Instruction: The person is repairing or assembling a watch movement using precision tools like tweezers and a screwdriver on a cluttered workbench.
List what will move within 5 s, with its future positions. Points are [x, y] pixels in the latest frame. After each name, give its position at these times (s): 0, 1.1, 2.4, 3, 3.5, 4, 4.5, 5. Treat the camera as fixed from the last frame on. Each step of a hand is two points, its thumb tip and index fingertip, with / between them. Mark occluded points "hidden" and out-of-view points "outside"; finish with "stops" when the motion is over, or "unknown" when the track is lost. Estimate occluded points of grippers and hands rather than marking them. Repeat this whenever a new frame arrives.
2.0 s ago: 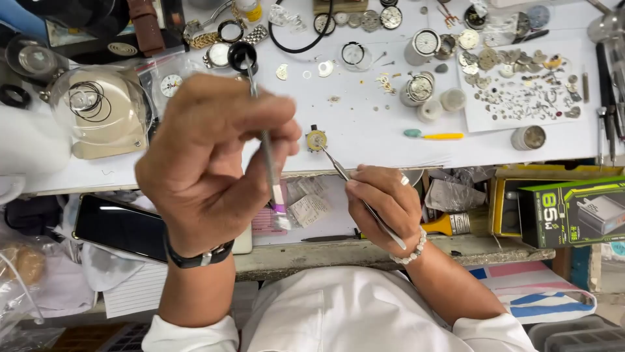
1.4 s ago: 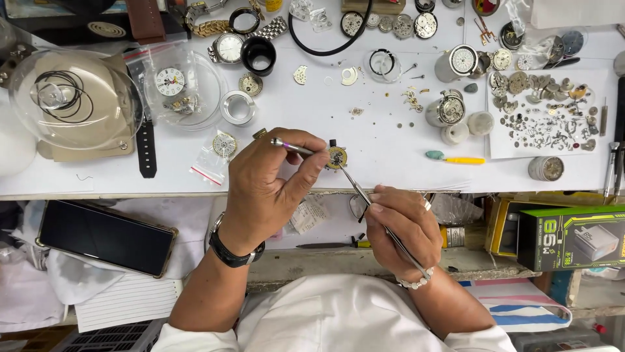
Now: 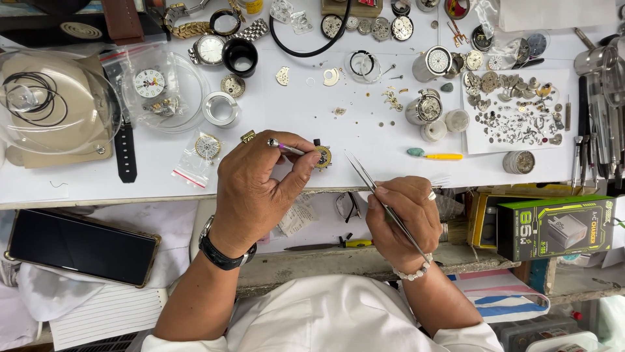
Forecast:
steel tweezers: [387, 207] [398, 219] [400, 219] [404, 224] [406, 224] [406, 224] [407, 223] [385, 210]
right hand: [374, 196]/[378, 197] [387, 205]/[390, 213] [389, 209]/[395, 213] [389, 208]/[391, 214] [388, 211]/[393, 214] [390, 208]/[392, 214] [392, 206]/[395, 213] [373, 193]/[374, 200]

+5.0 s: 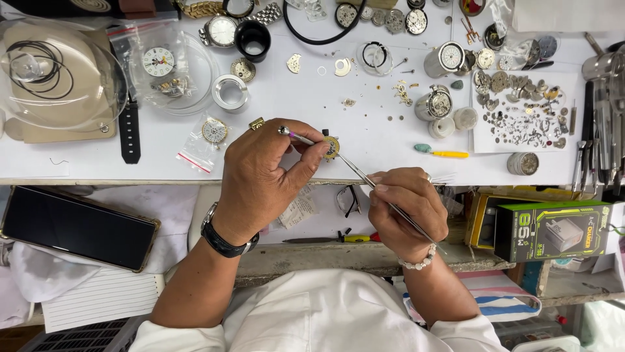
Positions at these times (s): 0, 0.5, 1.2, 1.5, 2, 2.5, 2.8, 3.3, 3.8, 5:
precision screwdriver with purple band: [303, 139] [303, 139] [303, 139] [303, 139] [301, 139] [284, 174] [372, 267] [363, 322] [448, 162] [369, 152]
steel tweezers: [392, 203] [389, 203] [388, 203] [389, 204] [388, 205] [415, 217] [396, 247] [384, 313] [253, 172] [250, 142]
left hand: [319, 140]/[303, 153] [323, 141]/[311, 149] [323, 141]/[311, 147] [323, 141]/[311, 147] [320, 141]/[308, 149] [311, 164]/[313, 167] [354, 247]/[356, 248] [342, 248]/[346, 254] [309, 161]/[304, 144] [313, 149]/[299, 142]
right hand: [380, 186]/[381, 192] [374, 187]/[378, 192] [374, 188]/[377, 192] [376, 187]/[379, 194] [374, 188]/[376, 193] [406, 203]/[406, 199] [367, 268]/[367, 249] [366, 327]/[349, 311] [433, 156]/[450, 153] [361, 155]/[400, 137]

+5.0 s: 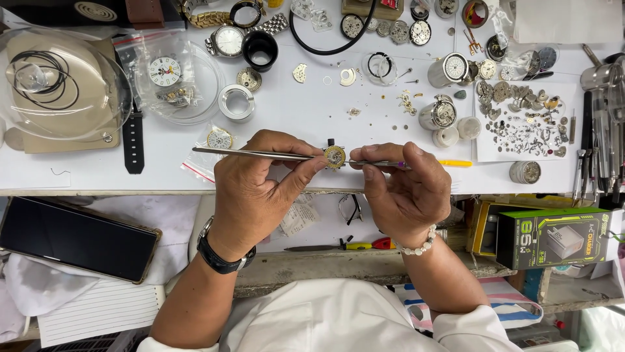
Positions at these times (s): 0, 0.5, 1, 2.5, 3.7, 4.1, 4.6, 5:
precision screwdriver with purple band: [379, 163] [375, 162] [371, 158] [366, 169] [361, 165] [358, 167] [357, 168] [362, 172]
right hand: [370, 166]/[413, 149] [366, 164]/[411, 144] [362, 160]/[401, 139] [355, 167]/[380, 163] [355, 162]/[376, 152] [350, 165]/[371, 155] [361, 166]/[372, 152] [370, 171]/[387, 161]

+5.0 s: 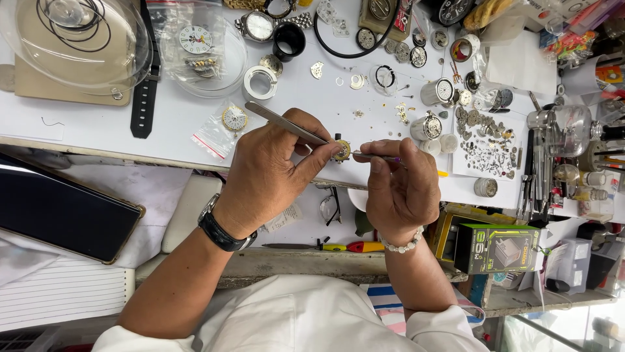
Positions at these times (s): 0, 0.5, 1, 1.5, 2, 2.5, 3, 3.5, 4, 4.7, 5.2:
precision screwdriver with purple band: [380, 157] [375, 154] [374, 156] [373, 155] [372, 154] [368, 155] [368, 152] [371, 153] [423, 194] [421, 200] [425, 195]
steel tweezers: [290, 126] [289, 127] [289, 126] [290, 125] [292, 125] [292, 125] [292, 124] [292, 124] [372, 209] [447, 197] [447, 189]
left hand: [339, 148]/[325, 139] [339, 147]/[325, 139] [339, 147]/[325, 140] [339, 148]/[325, 139] [339, 148]/[325, 138] [339, 147]/[323, 139] [339, 147]/[323, 138] [341, 146]/[327, 137] [370, 241]/[353, 236] [348, 165]/[367, 117] [353, 178]/[370, 119]
right hand: [382, 159]/[409, 147] [379, 155]/[407, 141] [375, 157]/[401, 145] [373, 153]/[393, 143] [377, 154]/[394, 139] [370, 155]/[383, 148] [370, 153]/[382, 142] [370, 153]/[384, 146] [410, 189]/[416, 186] [450, 198]/[455, 189] [424, 193]/[425, 189]

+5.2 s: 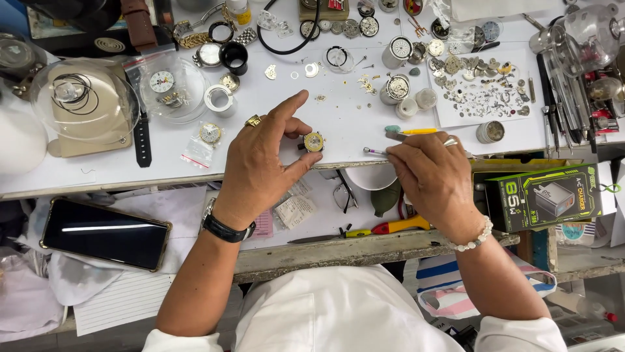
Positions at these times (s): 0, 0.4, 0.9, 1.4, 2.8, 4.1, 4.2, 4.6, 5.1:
gold watch movement in small holder: [313, 142] [320, 148] [322, 147] [321, 148] [322, 148] [321, 156] [321, 156] [321, 154] [317, 146]
precision screwdriver with purple band: [391, 155] [393, 141] hidden hidden hidden hidden hidden hidden hidden
left hand: [317, 157]/[302, 99] [323, 160]/[316, 101] [323, 156]/[315, 98] [323, 157]/[313, 100] [320, 156]/[315, 103] [324, 166]/[307, 118] [324, 166]/[307, 119] [324, 164]/[308, 118] [318, 154]/[305, 106]
right hand: [393, 154]/[393, 149] [358, 155]/[362, 146] [336, 144]/[335, 141] [336, 145]/[335, 142] [337, 149]/[336, 140] [337, 153]/[334, 126] [337, 151]/[335, 124] [339, 150]/[331, 128] [336, 150]/[337, 126]

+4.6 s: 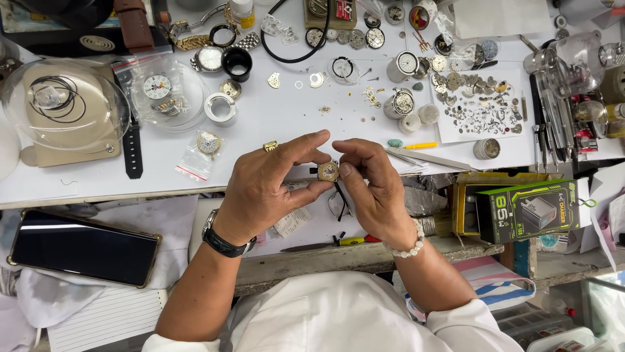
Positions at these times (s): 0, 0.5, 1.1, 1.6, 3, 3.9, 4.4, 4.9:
gold watch movement in small holder: [328, 171] [324, 161] stops
left hand: [332, 182]/[323, 139] [325, 171]/[318, 125] [328, 172]/[315, 141] [329, 166]/[321, 148] stops
right hand: [348, 168]/[340, 145] [345, 168]/[346, 143] [341, 161]/[341, 156] [338, 159]/[338, 156] [336, 162]/[337, 161] stops

